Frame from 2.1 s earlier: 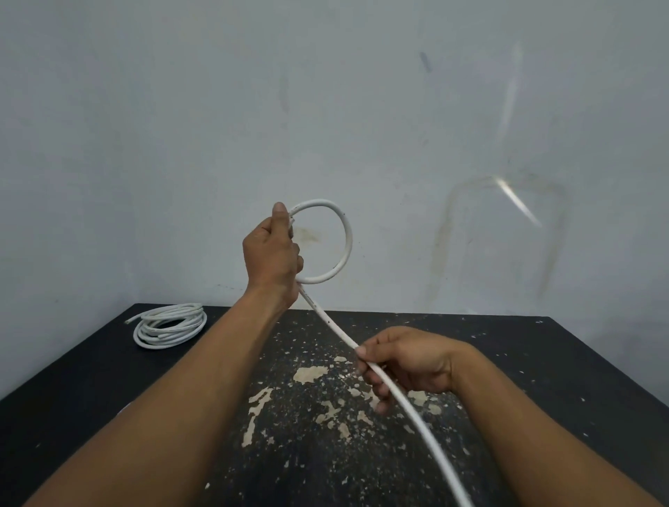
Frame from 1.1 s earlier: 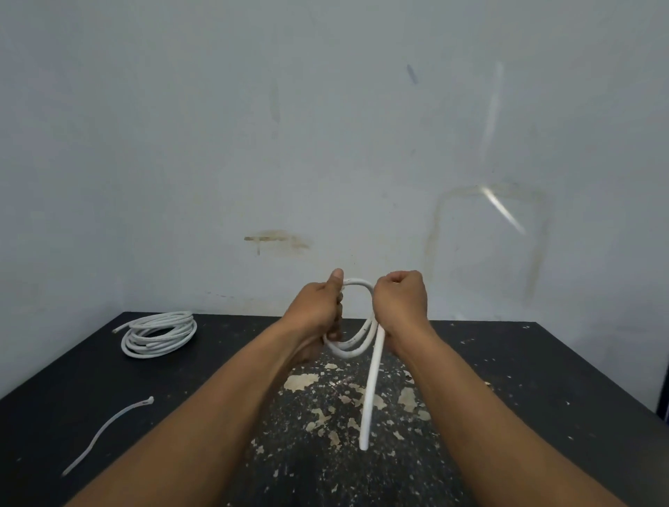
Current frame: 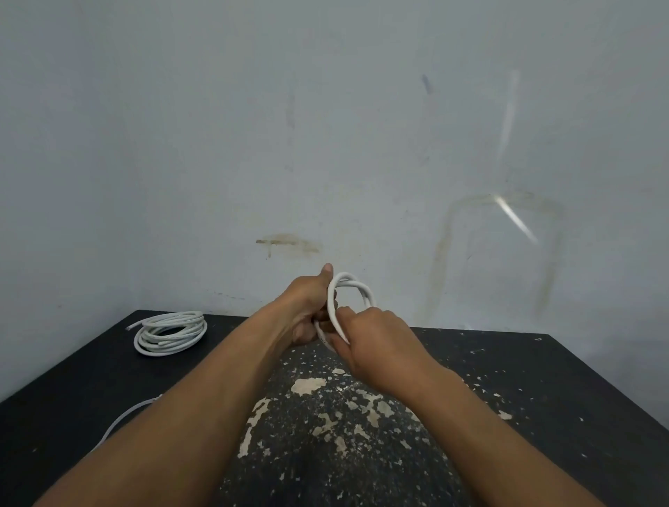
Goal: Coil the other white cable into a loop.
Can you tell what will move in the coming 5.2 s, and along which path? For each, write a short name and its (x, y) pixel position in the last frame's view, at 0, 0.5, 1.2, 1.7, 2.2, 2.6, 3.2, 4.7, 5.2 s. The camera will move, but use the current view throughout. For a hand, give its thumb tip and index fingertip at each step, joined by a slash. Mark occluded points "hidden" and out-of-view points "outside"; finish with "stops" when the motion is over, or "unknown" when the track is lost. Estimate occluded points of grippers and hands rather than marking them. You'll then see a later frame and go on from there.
short white cable: (346, 303) (356, 308) (351, 320) (360, 348) (359, 352) (357, 343) (344, 343) (252, 379) (251, 382)
left hand: (326, 262)/(335, 296) (350, 304)/(347, 303) (346, 310)/(353, 311) (353, 292)/(346, 325) (341, 296)/(354, 325) (336, 289)/(342, 305) (313, 293)/(327, 313) (234, 330)/(235, 346) (227, 332)/(251, 349)
right hand: (324, 323)/(335, 308) (322, 368)/(341, 339) (319, 352)/(330, 334) (361, 295)/(366, 315) (368, 290)/(361, 316) (363, 278)/(344, 292) (353, 287)/(349, 318) (263, 328)/(254, 339) (250, 326)/(232, 336)

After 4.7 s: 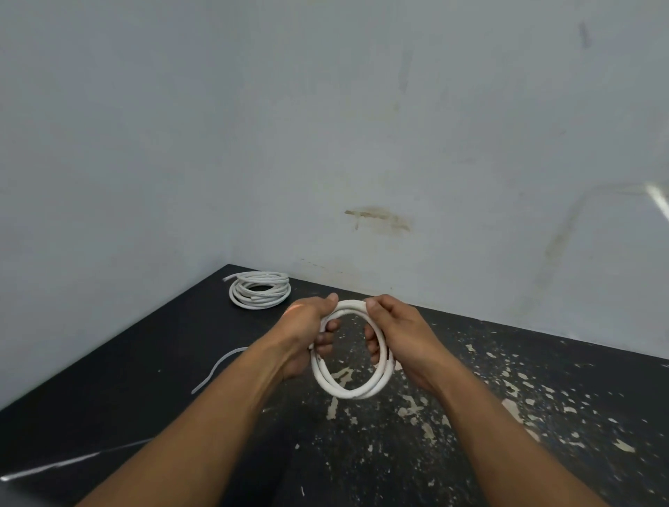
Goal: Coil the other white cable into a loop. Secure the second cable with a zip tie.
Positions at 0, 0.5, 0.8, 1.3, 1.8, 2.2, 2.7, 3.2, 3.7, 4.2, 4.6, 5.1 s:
short white cable: (352, 349) (352, 353) (361, 352) (382, 352) (391, 348) (408, 339) (430, 328) (402, 360) (388, 363) (291, 320) (232, 309) (237, 303)
white zip tie: (217, 364) (217, 364) (217, 364) (217, 364) (217, 364) (217, 364) (217, 364) (217, 364) (217, 364) (217, 364) (217, 364) (263, 339)
left hand: (337, 298)/(338, 314) (333, 300)/(353, 320) (343, 297)/(357, 320) (364, 292)/(366, 319) (376, 275)/(384, 309) (392, 271)/(385, 302) (407, 253)/(403, 289) (396, 286)/(397, 327) (374, 305)/(387, 329) (277, 261)/(276, 284) (197, 261)/(201, 276) (201, 263)/(204, 276)
right hand: (367, 301)/(356, 311) (355, 296)/(336, 304) (364, 297)/(353, 307) (378, 304)/(368, 298) (395, 292)/(410, 303) (429, 291)/(410, 306) (427, 299)/(411, 297) (403, 296)/(393, 318) (383, 310)/(362, 315) (323, 289)/(317, 285) (264, 339)/(258, 338) (266, 342)/(264, 341)

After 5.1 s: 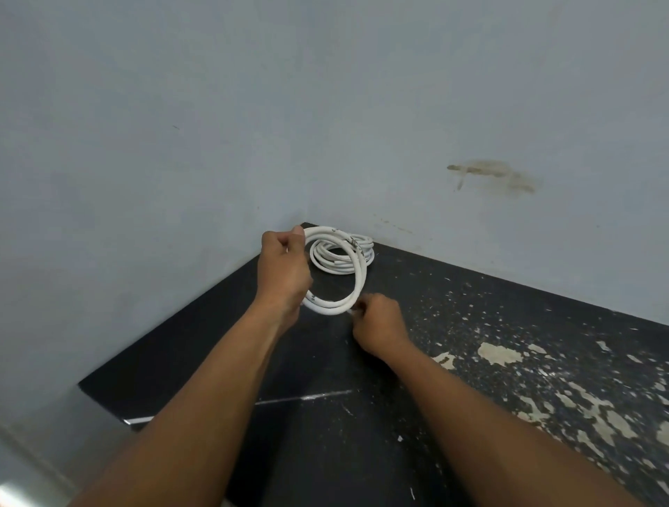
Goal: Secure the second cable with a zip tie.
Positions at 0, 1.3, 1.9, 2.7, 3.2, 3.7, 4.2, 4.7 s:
short white cable: (331, 272) (582, 342) (596, 372) (604, 380) (589, 379) (585, 375) (613, 401) (630, 417)
white zip tie: (353, 310) (623, 301) (647, 322) outside (646, 326) (658, 330) outside outside
left hand: (294, 224)/(297, 239) (544, 274)/(552, 274) (593, 293)/(615, 288) (605, 291)/(627, 263) (587, 304)/(621, 299) (596, 308)/(631, 303) (633, 327)/(657, 307) (668, 337)/outside
right hand: (356, 314)/(352, 312) (630, 332)/(613, 333) (634, 322)/(638, 319) (648, 341)/(658, 337) (649, 308)/(632, 286) (638, 312)/(651, 303) (652, 313)/outside outside

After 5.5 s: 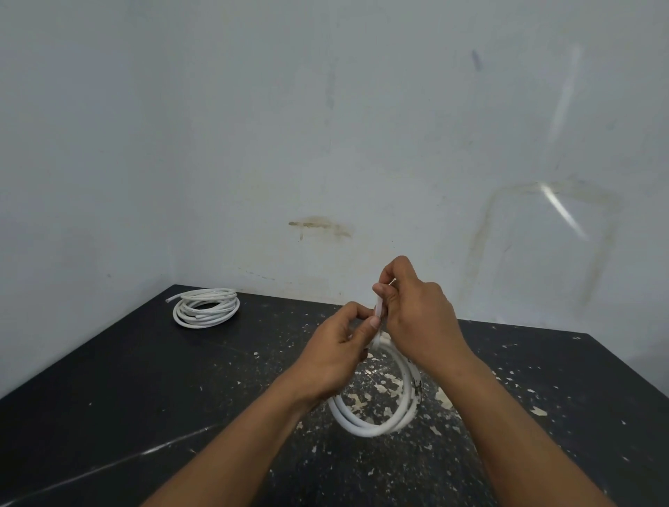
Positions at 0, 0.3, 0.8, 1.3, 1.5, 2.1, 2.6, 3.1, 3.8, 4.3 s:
short white cable: (373, 386) (372, 380) (378, 385) (380, 388) (377, 391) (366, 362) (342, 340) (304, 339) (278, 323) (280, 319)
white zip tie: (378, 312) (376, 313) (383, 314) (387, 313) (385, 316) (363, 301) (331, 289) (304, 302) (281, 300) (280, 296)
left hand: (377, 315)/(381, 326) (378, 315)/(385, 312) (381, 323)/(390, 348) (385, 324)/(393, 349) (384, 326)/(395, 353) (359, 323)/(370, 321) (324, 300)/(335, 302) (280, 340)/(281, 313) (274, 334)/(260, 308) (283, 339)/(270, 305)
right hand: (379, 283)/(382, 283) (369, 288)/(375, 293) (379, 279)/(386, 295) (382, 276)/(386, 291) (379, 281)/(385, 296) (384, 282)/(379, 295) (366, 329)/(359, 313) (324, 334)/(327, 318) (284, 333)/(290, 313) (289, 328)/(302, 308)

